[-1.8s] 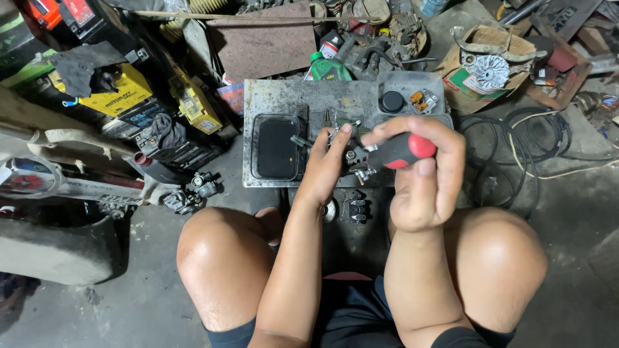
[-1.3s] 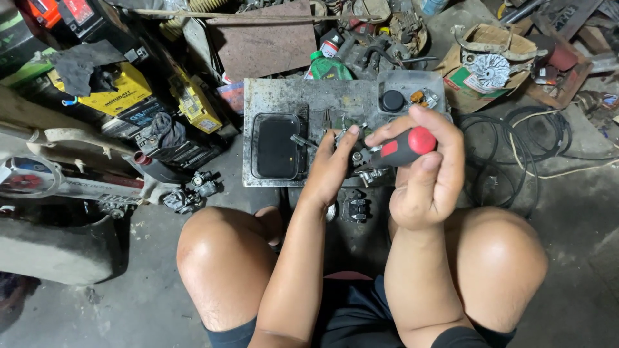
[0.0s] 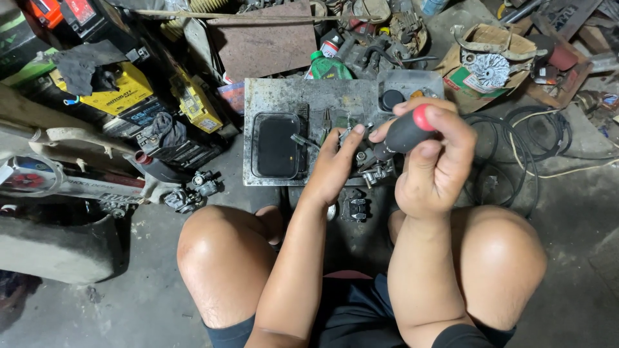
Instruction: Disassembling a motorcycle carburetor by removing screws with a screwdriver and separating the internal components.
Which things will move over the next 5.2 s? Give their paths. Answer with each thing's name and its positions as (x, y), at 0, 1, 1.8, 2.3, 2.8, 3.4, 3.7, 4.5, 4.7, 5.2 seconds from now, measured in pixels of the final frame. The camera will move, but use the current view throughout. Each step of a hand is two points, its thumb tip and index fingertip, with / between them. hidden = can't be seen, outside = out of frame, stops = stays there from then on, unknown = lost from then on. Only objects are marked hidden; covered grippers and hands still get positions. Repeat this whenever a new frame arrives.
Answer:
red and black screwdriver: (399, 138) (396, 144) (397, 141) (399, 141) (399, 138) (393, 141) (393, 137) (401, 144) (407, 143) (412, 140)
right hand: (426, 147)/(429, 111) (376, 155)/(401, 121) (391, 143)/(416, 115) (404, 145)/(433, 99) (409, 141)/(442, 89) (421, 144)/(416, 93) (401, 145)/(424, 92) (438, 153)/(416, 104) (418, 149)/(437, 113) (448, 147)/(430, 110)

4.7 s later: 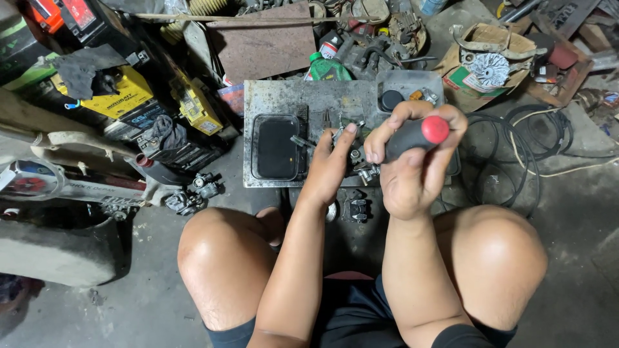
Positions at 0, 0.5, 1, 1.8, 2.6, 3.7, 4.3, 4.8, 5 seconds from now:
right hand: (413, 148)/(432, 113) (443, 146)/(425, 109) (455, 148)/(399, 120) (449, 151)/(399, 121) (448, 158)/(398, 116) (449, 147)/(406, 108) (413, 151)/(421, 111) (432, 144)/(403, 110) (403, 151)/(420, 105)

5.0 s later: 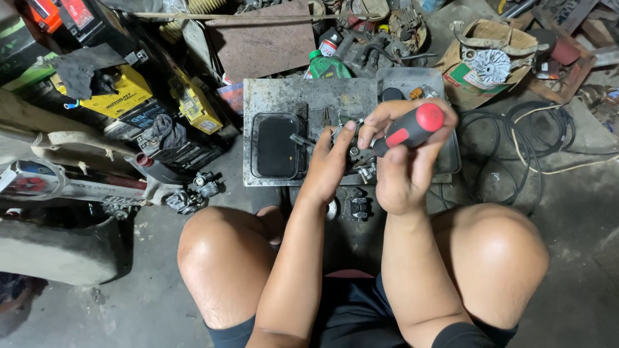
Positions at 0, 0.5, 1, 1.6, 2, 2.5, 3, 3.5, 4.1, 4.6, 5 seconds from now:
red and black screwdriver: (402, 133) (389, 137) (399, 133) (405, 134) (404, 133) (393, 127) (389, 132) (393, 114) (346, 122) (339, 120) (346, 117)
metal carburetor body: (354, 151) (354, 152) (354, 152) (352, 151) (351, 151) (348, 149) (339, 143) (329, 132) (317, 126) (309, 125) (308, 124)
left hand: (352, 124)/(352, 137) (352, 123)/(353, 138) (348, 123)/(350, 137) (349, 124)/(349, 138) (347, 122)/(345, 133) (344, 122)/(343, 132) (327, 119)/(330, 130) (300, 106)/(312, 126) (286, 115)/(297, 127) (291, 125)/(298, 133) (293, 128)/(294, 134)
right hand: (401, 148)/(419, 102) (419, 149)/(411, 112) (431, 139)/(402, 108) (380, 143)/(425, 100) (391, 146)/(424, 97) (372, 143)/(370, 103) (355, 144)/(356, 131) (369, 129)/(365, 125) (329, 141)/(346, 123) (325, 134)/(341, 122) (329, 136)/(344, 127)

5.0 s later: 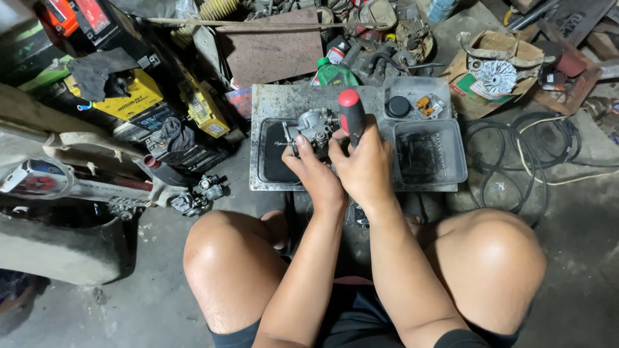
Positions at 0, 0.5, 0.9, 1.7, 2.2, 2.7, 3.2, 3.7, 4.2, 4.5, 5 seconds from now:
red and black screwdriver: (353, 124) (356, 126) (352, 128) (340, 129) (350, 127) (362, 126) (355, 127) (340, 144) (344, 141) stops
metal carburetor body: (315, 130) (312, 132) (310, 132) (306, 132) (305, 132) (303, 132) (305, 133) (304, 133) (304, 133) (298, 133) (295, 132)
left hand: (301, 134)/(301, 140) (298, 135)/(292, 140) (296, 136)/(294, 141) (300, 137)/(291, 142) (302, 137)/(290, 142) (292, 137)/(286, 142) (291, 138)/(289, 142) (288, 135)/(290, 141) (290, 135)/(291, 144) (298, 135)/(288, 140) (310, 136)/(287, 140)
right hand: (336, 142)/(351, 134) (329, 143)/(341, 138) (331, 144)/(344, 141) (328, 145)/(340, 138) (329, 143)/(339, 142) (335, 140)/(345, 138) (331, 142)/(342, 141) (321, 144)/(331, 146) (325, 143)/(335, 144) (325, 142)/(336, 153) (336, 141)/(339, 146)

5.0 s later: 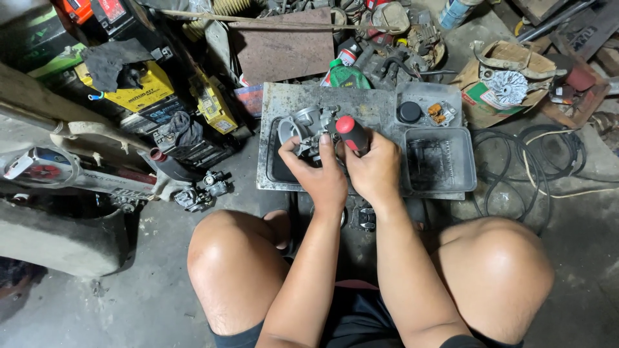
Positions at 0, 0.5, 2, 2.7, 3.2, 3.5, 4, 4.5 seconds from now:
red and black screwdriver: (355, 138) (349, 148) (346, 141) (379, 132) (395, 129) (372, 126) (325, 149) (327, 147)
metal carburetor body: (308, 130) (312, 127) (306, 126) (310, 128) (297, 130) (273, 132) (247, 134) (246, 134)
thin brass screw: hidden hidden hidden hidden (352, 134) (338, 134) hidden hidden
left hand: (322, 135)/(299, 138) (309, 135)/(298, 139) (307, 132)/(294, 136) (298, 132)/(296, 138) (277, 130)/(272, 133) (249, 138)/(254, 129) (220, 142)/(226, 128) (217, 142)/(225, 130)
right hand: (348, 142)/(351, 146) (336, 147)/(335, 137) (337, 140)/(338, 131) (351, 131)/(347, 127) (362, 130)/(363, 123) (349, 130)/(345, 130) (315, 159)/(321, 164) (318, 157)/(323, 160)

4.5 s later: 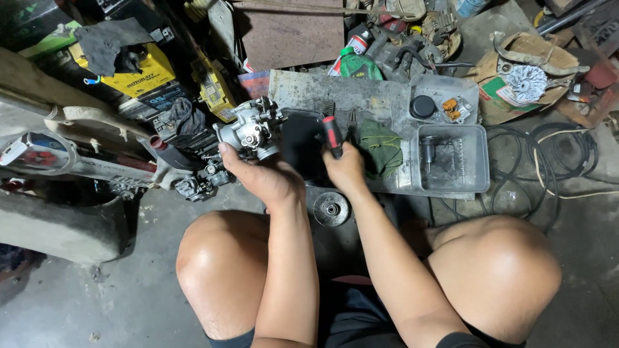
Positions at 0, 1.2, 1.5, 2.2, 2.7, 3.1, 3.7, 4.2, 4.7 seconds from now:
red and black screwdriver: (335, 142) (401, 130) (407, 129) (396, 135) stops
metal carburetor body: (251, 130) (282, 132) (282, 132) (273, 137) (260, 138) (259, 139) (260, 139) (290, 128) (293, 128)
left hand: (221, 138)/(229, 123) (240, 137)/(259, 134) (240, 134)/(259, 123) (232, 140)/(250, 133) (215, 142)/(237, 131) (215, 144)/(234, 129) (216, 141)/(236, 130) (245, 125)/(263, 111) (242, 122)/(272, 113)
right hand: (324, 151)/(329, 154) (370, 144)/(386, 128) (372, 144)/(393, 126) (354, 153)/(361, 144) (347, 159)/(345, 150) (341, 156)/(334, 152) (341, 158)/(339, 147) (345, 136)/(343, 128) (359, 126)/(354, 124)

